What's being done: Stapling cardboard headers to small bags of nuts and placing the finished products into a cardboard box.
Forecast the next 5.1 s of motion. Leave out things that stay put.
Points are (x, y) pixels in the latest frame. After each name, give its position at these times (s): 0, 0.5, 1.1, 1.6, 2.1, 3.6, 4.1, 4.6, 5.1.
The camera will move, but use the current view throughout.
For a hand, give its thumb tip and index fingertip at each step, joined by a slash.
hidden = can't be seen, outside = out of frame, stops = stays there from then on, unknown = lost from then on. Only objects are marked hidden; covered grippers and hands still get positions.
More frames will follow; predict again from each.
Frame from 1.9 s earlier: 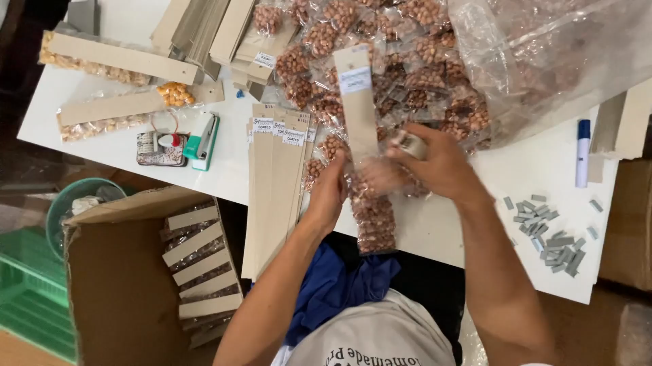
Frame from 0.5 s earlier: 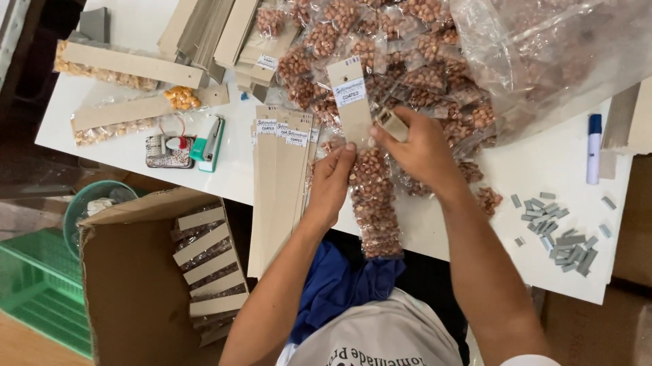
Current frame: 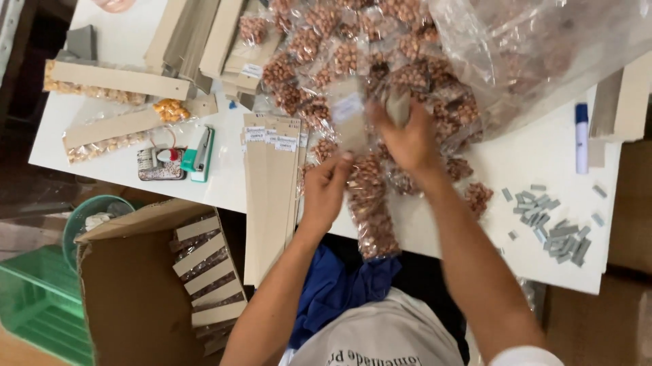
beige stapler: (398, 108) (379, 126) (381, 95) (367, 126) (378, 206) hidden (364, 204) (361, 202) (419, 38)
labeled cardboard strip for nut bags: (362, 169) (352, 168) (354, 171) (356, 189) (57, 347) (213, 219) (207, 221) (205, 221) (195, 224)
small bag of nuts: hidden (376, 157) (352, 162) hidden hidden hidden hidden hidden hidden
left hand: (348, 156)/(353, 179) (325, 138)/(340, 143) (331, 150)/(327, 178) (339, 182)/(343, 202) outside/(50, 356) (197, 248)/(179, 229) (203, 247)/(197, 221) (220, 247)/(209, 215) (182, 246)/(184, 251)
right hand: (358, 110)/(380, 115) (351, 146)/(360, 142) (361, 84)/(355, 92) (386, 92)/(362, 111) (365, 186)/(362, 190) unknown

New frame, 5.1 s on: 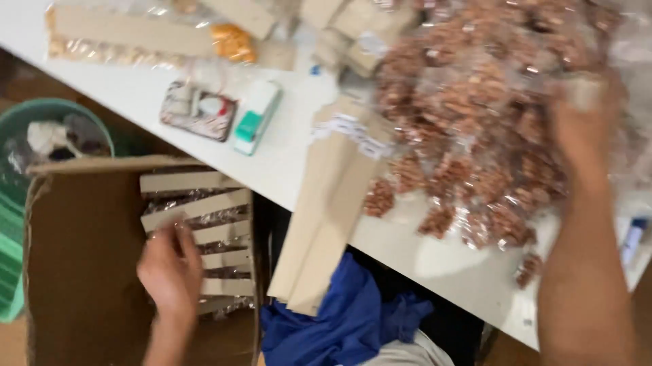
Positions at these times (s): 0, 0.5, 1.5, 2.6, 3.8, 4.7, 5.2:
beige stapler: (583, 96) (484, 199) (466, 237) (505, 262) (486, 203) (475, 218) (534, 218)
labeled cardboard strip for nut bags: hidden (345, 226) (374, 230) (475, 152) (353, 74) (512, 133) (453, 102)
small bag of nuts: hidden hidden (446, 210) (438, 296) (357, 214) (430, 248) (422, 233)
left hand: (189, 227)/(188, 232) (329, 273)/(311, 249) (364, 280)/(353, 257) (449, 271)/(455, 258) (343, 195)/(350, 196) (431, 230)/(432, 241) (433, 202)/(411, 183)
right hand: (548, 89)/(567, 72) (483, 194)/(481, 189) (462, 228)/(475, 225) (463, 261)/(471, 237) (459, 205)/(467, 202) (506, 175)/(468, 171) (490, 228)/(496, 208)

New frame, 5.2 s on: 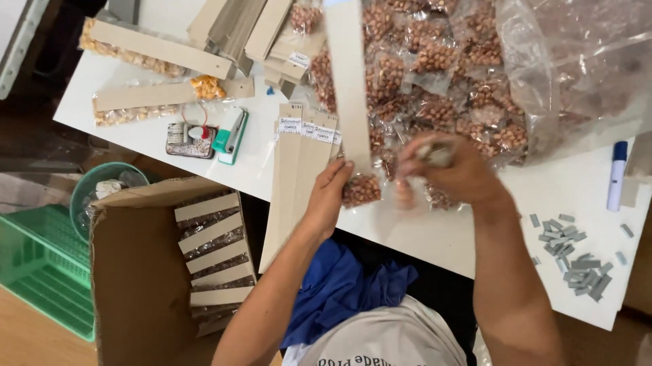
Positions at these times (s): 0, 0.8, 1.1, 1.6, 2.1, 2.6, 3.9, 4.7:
beige stapler: (436, 155) (403, 138) (452, 147) (404, 133) (402, 120) (396, 141) (388, 129) (425, 130)
labeled cardboard strip for nut bags: (350, 81) (379, 90) (342, 80) (357, 81) (341, 98) (348, 94) (356, 104) (360, 111)
small bag of nuts: (404, 189) (377, 194) (360, 188) hidden hidden hidden hidden hidden
small bag of nuts: hidden hidden (396, 167) (366, 185) (372, 195) (365, 189) hidden hidden
small bag of nuts: hidden hidden hidden hidden hidden (385, 163) (369, 178) hidden
left hand: (353, 160)/(349, 155) (363, 176)/(365, 192) (350, 162)/(350, 158) (357, 161)/(362, 180) (358, 171)/(365, 178) (344, 152)/(352, 151) (353, 145)/(363, 155) (362, 151)/(367, 150)
right hand: (403, 171)/(405, 154) (391, 141)/(398, 130) (418, 150)/(424, 142) (385, 127)/(379, 137) (385, 116)/(392, 124) (385, 146)/(387, 143) (375, 137)/(386, 130) (429, 124)/(437, 122)

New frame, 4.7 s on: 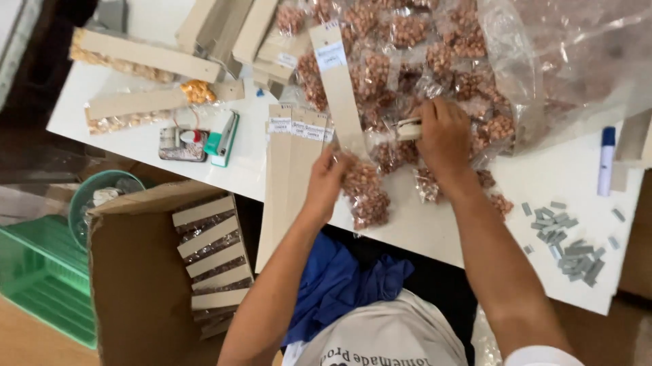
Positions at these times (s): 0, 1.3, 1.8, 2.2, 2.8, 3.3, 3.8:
beige stapler: (410, 129) (413, 81) (368, 101) (365, 115) (385, 120) (375, 103) (410, 111)
labeled cardboard strip for nut bags: (343, 114) (331, 144) (346, 141) (360, 144) (357, 151) (370, 153) (364, 161)
small bag of nuts: hidden (379, 94) (351, 163) (363, 167) hidden hidden hidden
left hand: (347, 153)/(352, 152) (324, 153)/(328, 146) (334, 147)/(343, 166) (350, 151)/(352, 171) (321, 126)/(342, 137) (365, 144)/(373, 154) (341, 140)/(344, 135)
right hand: (414, 124)/(421, 121) (389, 101)/(392, 93) (345, 114)/(355, 110) (361, 62)/(350, 87) (369, 135)/(375, 136) (389, 61)/(363, 97) (390, 98)/(396, 93)

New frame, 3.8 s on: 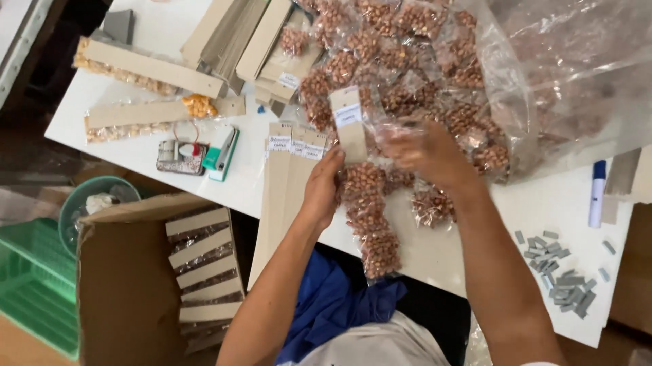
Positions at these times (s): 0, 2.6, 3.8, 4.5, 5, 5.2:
beige stapler: (407, 132) hidden (371, 222) (381, 175) (432, 175) (461, 178)
labeled cardboard strip for nut bags: (361, 178) (213, 310) stops
labeled cardboard strip for nut bags: (297, 208) (281, 210) (317, 109) (356, 113) (331, 101) (340, 104)
small bag of nuts: hidden hidden (363, 237) (348, 214) (349, 207) (353, 207)
left hand: (339, 158)/(342, 152) (290, 257)/(269, 241) (327, 199)/(334, 200) (343, 204)/(341, 184) (337, 196)/(340, 202) (347, 180)/(355, 183)

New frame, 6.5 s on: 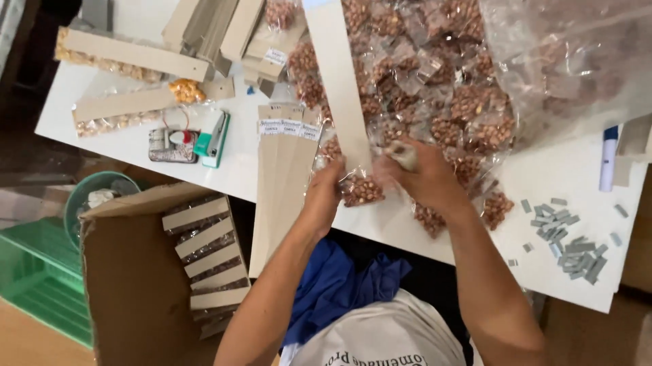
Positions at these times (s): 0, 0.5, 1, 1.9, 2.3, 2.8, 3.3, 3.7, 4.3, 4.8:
beige stapler: (403, 155) (382, 148) (451, 137) (403, 131) (365, 212) (388, 143) (459, 122) (394, 129) (426, 75) (440, 85)
labeled cardboard strip for nut bags: (339, 79) (370, 86) (335, 89) (363, 100) (353, 99) (388, 113) (351, 114) (354, 115) (322, 128) (319, 135)
small bag of nuts: hidden hidden (404, 141) (374, 193) hidden hidden hidden hidden hidden hidden
small bag of nuts: hidden hidden hidden hidden hidden hidden (389, 155) (365, 174) (345, 175) (340, 179)
left hand: (350, 159)/(346, 158) (360, 173)/(362, 197) (354, 160)/(347, 157) (361, 172)/(367, 186) (338, 150)/(357, 155) (379, 175)/(379, 177) (348, 155)/(352, 150) (351, 155)/(353, 176) (329, 153)/(335, 141) (321, 150)/(324, 144)
right hand: (392, 157)/(394, 162) (398, 104)/(371, 118) (414, 141)/(427, 129) (388, 127)/(384, 128) (353, 190)/(358, 187) (412, 96)/(383, 122) (420, 127)/(422, 125) (373, 130)/(382, 128) (433, 84)/(428, 64) (442, 93)/(443, 75)

